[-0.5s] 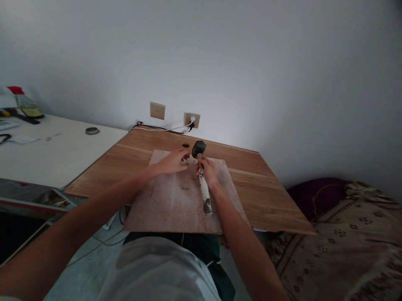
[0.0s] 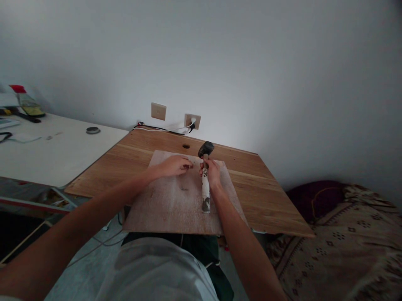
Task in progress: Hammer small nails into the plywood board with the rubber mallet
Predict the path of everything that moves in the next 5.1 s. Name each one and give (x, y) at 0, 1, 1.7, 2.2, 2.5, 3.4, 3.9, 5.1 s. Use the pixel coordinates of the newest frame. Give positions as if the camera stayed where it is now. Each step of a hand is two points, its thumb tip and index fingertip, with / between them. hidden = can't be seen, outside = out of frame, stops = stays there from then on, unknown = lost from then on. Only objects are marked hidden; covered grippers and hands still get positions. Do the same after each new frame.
black rubber mallet with white handle: (205, 175) (193, 180) (193, 181) (196, 179) (197, 179) (189, 176) (188, 178) (198, 174)
left hand: (186, 170)/(191, 171) (180, 163)/(184, 155) (178, 162)/(180, 158) (180, 188)/(185, 193) (180, 167)/(182, 168) (175, 161)/(178, 153) (175, 162)/(178, 153) (170, 162)/(172, 163)
right hand: (203, 158)/(203, 162) (186, 164)/(187, 167) (187, 165)/(188, 167) (193, 163)/(192, 165) (193, 164)/(192, 166) (182, 160)/(183, 163) (180, 161)/(182, 165) (197, 157)/(194, 160)

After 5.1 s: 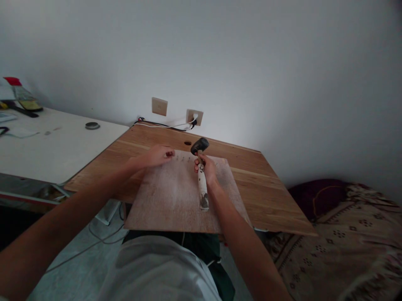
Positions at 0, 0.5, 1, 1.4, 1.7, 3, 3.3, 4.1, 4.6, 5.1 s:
black rubber mallet with white handle: (201, 171) (196, 173) (189, 174) (183, 172) (183, 173) (198, 190) (205, 191) (263, 193) (268, 193) (257, 194)
plywood board: (189, 187) (189, 187) (189, 187) (189, 187) (189, 187) (189, 187) (197, 189) (252, 190) (257, 189) (247, 189)
left hand: (172, 158)/(173, 159) (169, 157)/(170, 159) (171, 158)/(174, 153) (170, 158)/(173, 152) (170, 158)/(173, 153) (166, 158)/(167, 149) (170, 160)/(171, 149) (220, 172)/(221, 169) (229, 187)/(229, 176) (221, 189)/(223, 179)
right hand: (200, 153)/(196, 157) (192, 155)/(189, 157) (181, 157)/(180, 159) (173, 154)/(175, 159) (173, 155)/(175, 160) (213, 217)/(209, 202) (217, 222)/(216, 207) (298, 229)/(299, 220) (310, 225)/(313, 222) (308, 230)/(310, 226)

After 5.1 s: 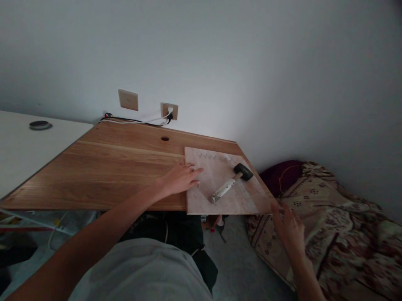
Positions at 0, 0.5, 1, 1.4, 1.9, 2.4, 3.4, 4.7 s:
black rubber mallet with white handle: (232, 182) (205, 187) (195, 185) stops
plywood board: (224, 179) (196, 185) (197, 188) (186, 177) stops
left hand: (198, 182)/(201, 172) (170, 166)/(170, 163) (167, 142)/(166, 144) (165, 136)/(164, 138) (160, 136)/(160, 140) (161, 135)/(161, 138) (161, 136)/(160, 139) (163, 138)/(163, 140)
right hand: (273, 206)/(275, 203) (241, 187)/(240, 184) (228, 155)/(226, 158) (220, 152)/(218, 155) (218, 151)/(217, 155) (217, 151)/(216, 154) (218, 152)/(217, 154) (218, 154)/(215, 154)

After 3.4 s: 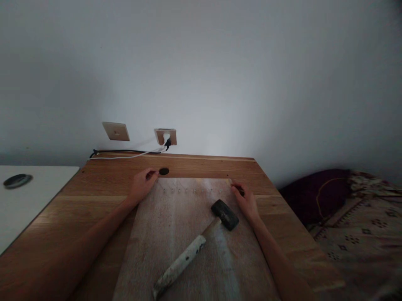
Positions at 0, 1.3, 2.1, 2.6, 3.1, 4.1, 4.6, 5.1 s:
black rubber mallet with white handle: (201, 240) (201, 240) (201, 240) (201, 240) (207, 236) (215, 231) stops
left hand: (157, 173)/(158, 174) (160, 176)/(162, 175) (175, 192)/(173, 186) (162, 193)/(168, 191) (167, 195)/(171, 189) (161, 189)/(165, 191) (170, 190)/(172, 193) (171, 189)/(172, 191)
right hand: (233, 187)/(231, 186) (233, 187)/(229, 185) (223, 184)/(222, 184) (214, 190)/(218, 188) (220, 210)/(221, 201) (219, 184)/(215, 181) (214, 189)/(207, 187) (212, 189)/(206, 187)

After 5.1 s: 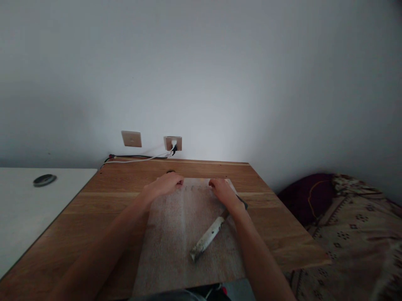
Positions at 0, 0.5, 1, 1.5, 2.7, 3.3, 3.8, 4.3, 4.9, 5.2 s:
left hand: (180, 187)/(181, 188) (189, 179)/(188, 179) (197, 177)/(197, 182) (191, 181)/(187, 186) (185, 189)/(187, 189) (190, 183)/(187, 188) (192, 173)/(184, 179) (191, 187)/(188, 193) (197, 187)/(187, 191) (191, 176)/(181, 183)
right hand: (215, 186)/(209, 186) (215, 188)/(209, 187) (198, 181)/(196, 178) (207, 186)/(206, 188) (200, 182)/(199, 182) (193, 188)/(191, 188) (194, 186)/(191, 187) (196, 187)/(197, 189) (194, 182)/(196, 188) (191, 192)/(195, 190)

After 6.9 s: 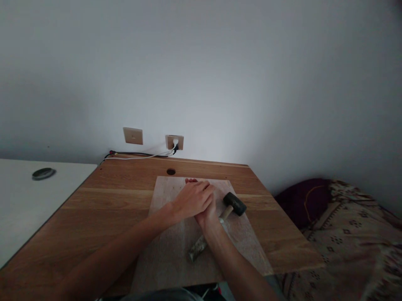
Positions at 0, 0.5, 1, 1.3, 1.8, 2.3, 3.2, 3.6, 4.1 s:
plywood board: (199, 222) (199, 222) (199, 222) (199, 222) (199, 222) (197, 222) (192, 222) (160, 218) (114, 215)
bunch of small metal nails: (200, 191) (204, 197) (202, 199) (201, 200) (199, 203) stops
left hand: (209, 190)/(216, 191) (197, 165)/(198, 170) (198, 175)/(198, 178) (195, 180)/(193, 184) (189, 180)/(189, 180) (147, 235)/(153, 222) (145, 240)/(147, 228) (108, 227)/(107, 218) (46, 218)/(47, 208)
right hand: (201, 181)/(191, 180) (206, 180)/(204, 188) (190, 195)/(190, 197) (191, 194)/(191, 195) (216, 188)/(213, 182) (257, 237)/(255, 231) (251, 242)/(247, 235) (220, 241)/(216, 232) (174, 239)/(173, 225)

